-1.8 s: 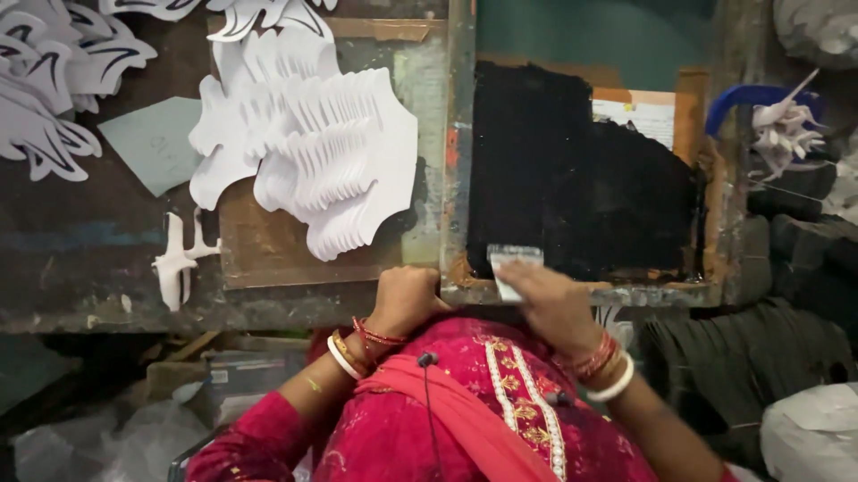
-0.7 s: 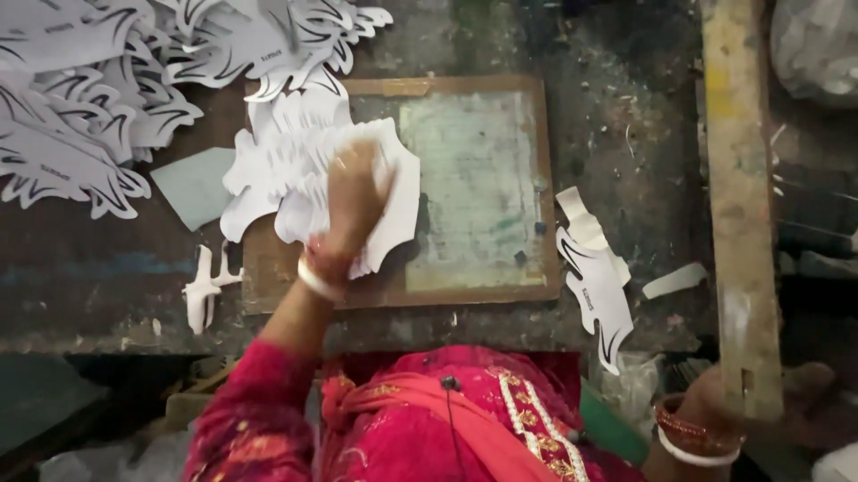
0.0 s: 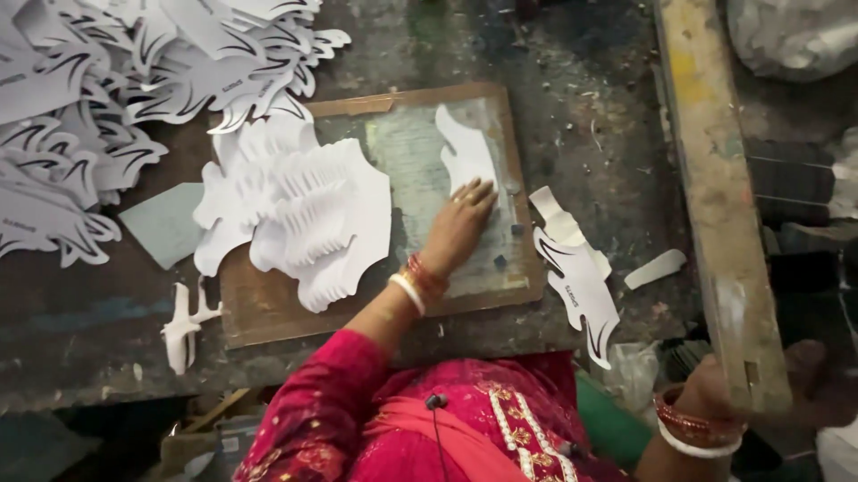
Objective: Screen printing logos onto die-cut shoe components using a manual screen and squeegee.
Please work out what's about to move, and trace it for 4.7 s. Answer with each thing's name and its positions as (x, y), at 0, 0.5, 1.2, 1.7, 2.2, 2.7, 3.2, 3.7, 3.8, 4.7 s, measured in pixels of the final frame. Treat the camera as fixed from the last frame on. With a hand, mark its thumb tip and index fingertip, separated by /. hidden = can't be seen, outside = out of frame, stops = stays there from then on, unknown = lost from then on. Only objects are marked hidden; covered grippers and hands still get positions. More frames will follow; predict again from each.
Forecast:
wooden screen printing frame: (717, 187) (710, 190) (564, 174) (564, 174) (644, 181) (716, 177) (732, 199) (714, 197) (715, 202) (548, 174)
small squeegee: hidden (807, 302) (495, 186) (504, 313) (722, 295) hidden hidden hidden hidden (464, 174)
white die-cut shoe piece: (468, 161) (487, 192) hidden hidden (491, 211) hidden hidden hidden hidden hidden
white die-cut shoe piece: hidden hidden hidden hidden hidden (376, 201) (440, 212) (484, 193) (485, 197) hidden
left hand: (485, 217)/(494, 198) (495, 255)/(510, 238) (453, 350)/(431, 336) (452, 355)/(434, 341) (449, 218)/(445, 219) (361, 165)/(341, 146) (458, 261)/(459, 246) (487, 255)/(507, 233) (489, 252)/(507, 235) (448, 353)/(427, 342)
right hand: (785, 350)/(830, 362) (790, 336)/(817, 330) (497, 212)/(478, 197) (510, 329)/(492, 313) (729, 346)/(762, 336) (749, 360)/(791, 372) (761, 327)/(806, 349) (777, 345)/(817, 345) (777, 345)/(820, 349) (467, 188)/(456, 178)

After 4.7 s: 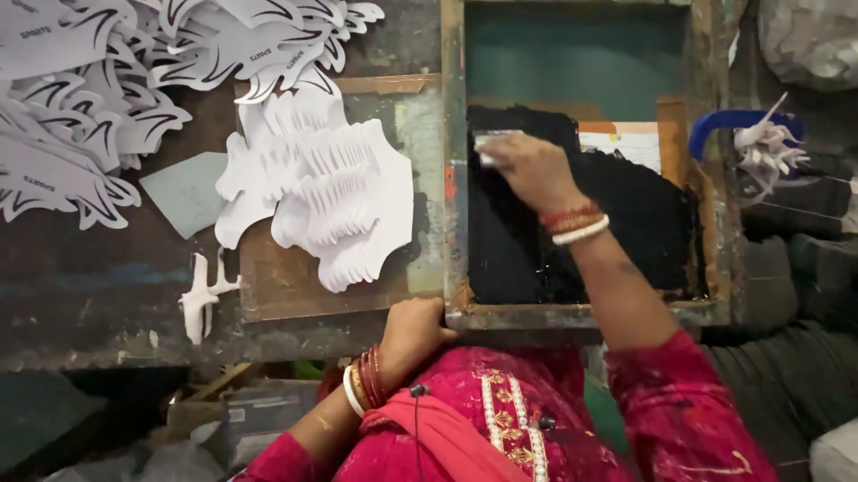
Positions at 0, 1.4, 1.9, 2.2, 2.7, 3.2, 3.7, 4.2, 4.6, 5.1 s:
wooden screen printing frame: (585, 154) (702, 176) (699, 205) (696, 207) (663, 185) (711, 207) (710, 210) (632, 164) (585, 145) (585, 145)
small squeegee: (493, 147) (792, 309) (797, 327) (793, 325) (722, 315) (806, 314) (809, 326) (620, 300) (525, 123) (565, 221)
left hand: (459, 331)/(438, 318) (494, 172)/(482, 161) (512, 235)/(524, 223) (513, 238)/(523, 224) (513, 321)/(524, 309) (522, 233)/(528, 219) (517, 232)/(526, 224) (500, 346)/(510, 337) (456, 321)/(436, 305) (462, 328)/(441, 312)
right hand: (495, 162)/(484, 150) (784, 356)/(810, 342) (803, 368)/(823, 347) (802, 372)/(832, 355) (729, 345)/(754, 335) (813, 366)/(835, 348) (821, 377)/(839, 348) (633, 315)/(642, 295) (528, 139)/(519, 123) (577, 239)/(566, 219)

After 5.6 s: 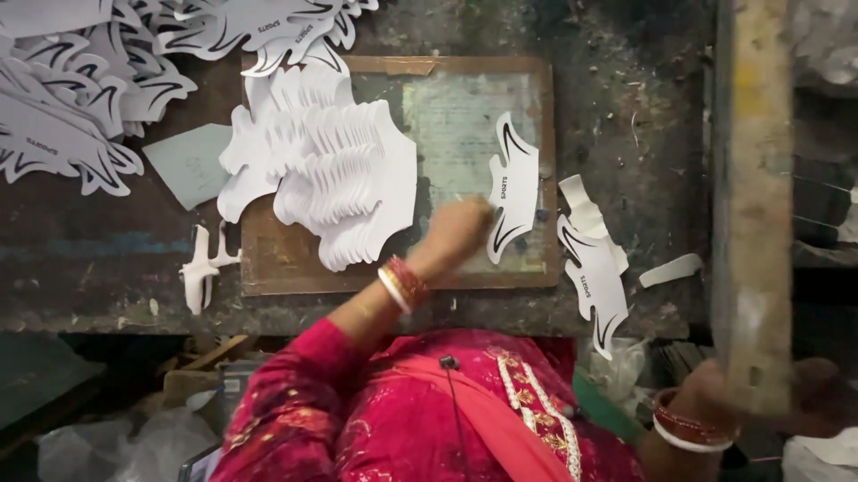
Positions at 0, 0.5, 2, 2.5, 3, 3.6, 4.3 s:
wooden screen printing frame: (755, 181) (762, 168) (751, 86) (776, 143) (775, 208) (657, 187) (571, 158)
small squeegee: hidden hidden (807, 232) hidden hidden hidden (501, 177)
white die-cut shoe piece: hidden hidden (404, 149) (493, 196) (506, 180) (518, 193) hidden
left hand: (489, 230)/(495, 223) (489, 158)/(490, 150) (417, 190)/(412, 170) (490, 246)/(498, 233) (503, 236)/(519, 219) (510, 312)/(524, 308) (457, 320)/(432, 313)
right hand: (754, 350)/(787, 348) (787, 335)/(838, 340) (842, 218)/(837, 215) (841, 312)/(847, 286) (822, 351)/outside (707, 323)/(725, 315) (496, 185)/(504, 177)

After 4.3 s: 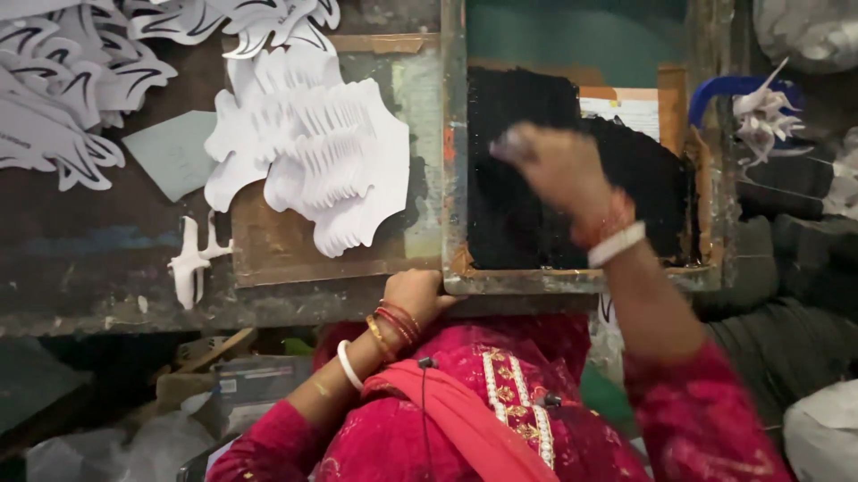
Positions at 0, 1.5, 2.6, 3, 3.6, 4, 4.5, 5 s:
wooden screen printing frame: (583, 123) (759, 134) (763, 158) (776, 161) (627, 115) (592, 124) (592, 124) (718, 144)
small squeegee: (507, 147) hidden hidden hidden (573, 243) (501, 121) (512, 272) (789, 261)
white die-cut shoe piece: hidden hidden (482, 136) (513, 140) hidden hidden hidden (518, 156)
left hand: (463, 298)/(437, 291) (486, 121)/(483, 115) (497, 195)/(498, 183) (512, 205)/(530, 188) (485, 271)/(487, 277) (467, 303)/(445, 296) (466, 309)/(441, 299) (480, 170)/(481, 168)
right hand: (502, 156)/(510, 147) (801, 314)/(846, 315) (802, 313)/(846, 326) (803, 301)/outside (586, 270)/(584, 253) (503, 140)/(492, 121) (523, 298)/(507, 271) (779, 305)/(799, 293)

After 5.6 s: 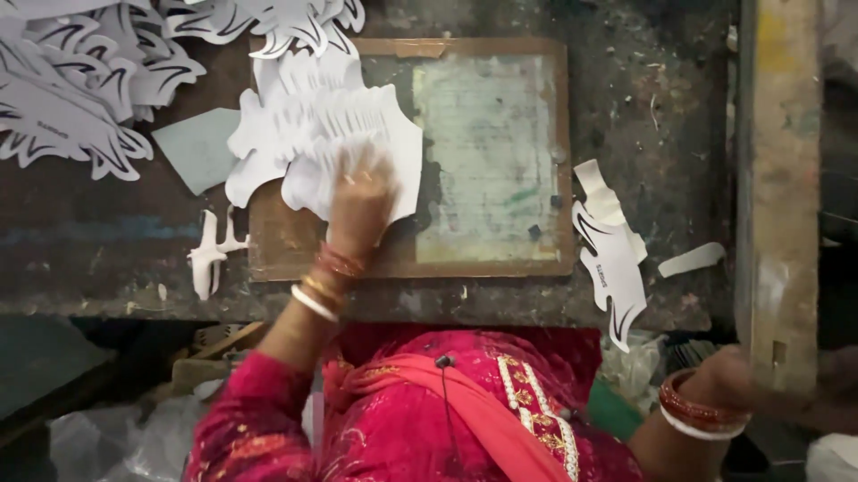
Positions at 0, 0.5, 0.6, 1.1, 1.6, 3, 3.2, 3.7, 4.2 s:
wooden screen printing frame: (778, 174) (755, 173) (754, 175) (720, 171) (590, 135) (654, 150) (725, 160) (760, 162) (761, 162)
small squeegee: (811, 279) (834, 274) (830, 284) (795, 267) (602, 229) (700, 268) (799, 276) hidden hidden
white die-cut shoe piece: (405, 154) (509, 116) (518, 141) (524, 168) (524, 168) (524, 168) (524, 168) (427, 40) hidden
white die-cut shoe piece: hidden hidden hidden hidden hidden hidden hidden (406, 163) (498, 178)
left hand: (402, 186)/(399, 167) (515, 179)/(530, 159) (519, 206)/(537, 186) (524, 251)/(542, 238) (471, 296)/(448, 278) (509, 290)/(522, 256) (493, 162)/(485, 154) (411, 77)/(403, 70) (498, 239)/(506, 213)
right hand: (786, 316)/(834, 315) (811, 341)/(849, 340) (814, 345)/(837, 348) (784, 319)/(817, 309) (594, 231)/(599, 227) (659, 299)/(671, 281) (786, 321)/(814, 301) (786, 328)/(841, 324) (790, 328)/(840, 331)

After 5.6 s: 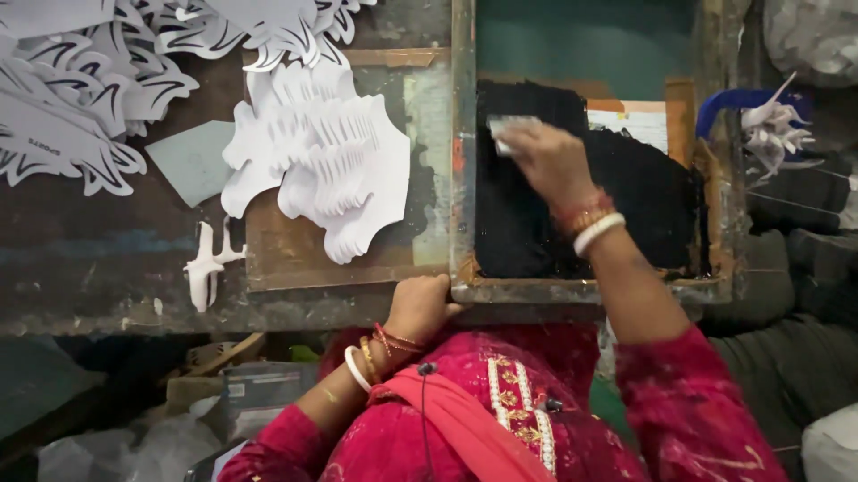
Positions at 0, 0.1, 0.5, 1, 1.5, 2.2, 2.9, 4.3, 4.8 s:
wooden screen printing frame: (594, 134) (594, 134) (594, 134) (752, 147) (793, 173) (795, 158) (799, 137) (606, 122) (595, 127)
small squeegee: (511, 133) (508, 120) (514, 276) hidden hidden hidden hidden (525, 246) (506, 144)
white die-cut shoe piece: hidden hidden hidden hidden (389, 147) (425, 159) (468, 182) hidden hidden
left hand: (464, 307)/(442, 297) (462, 309)/(443, 297) (464, 307)/(446, 293) (485, 171)/(489, 167) (359, 59)/(344, 47) (451, 224)/(453, 206) (477, 229)/(479, 214) (473, 291)/(457, 283) (462, 307)/(439, 293)
right hand: (509, 153)/(499, 138) (506, 141)/(497, 126) (526, 295)/(503, 277) (756, 296)/(797, 292) (807, 322)/(854, 337) unknown

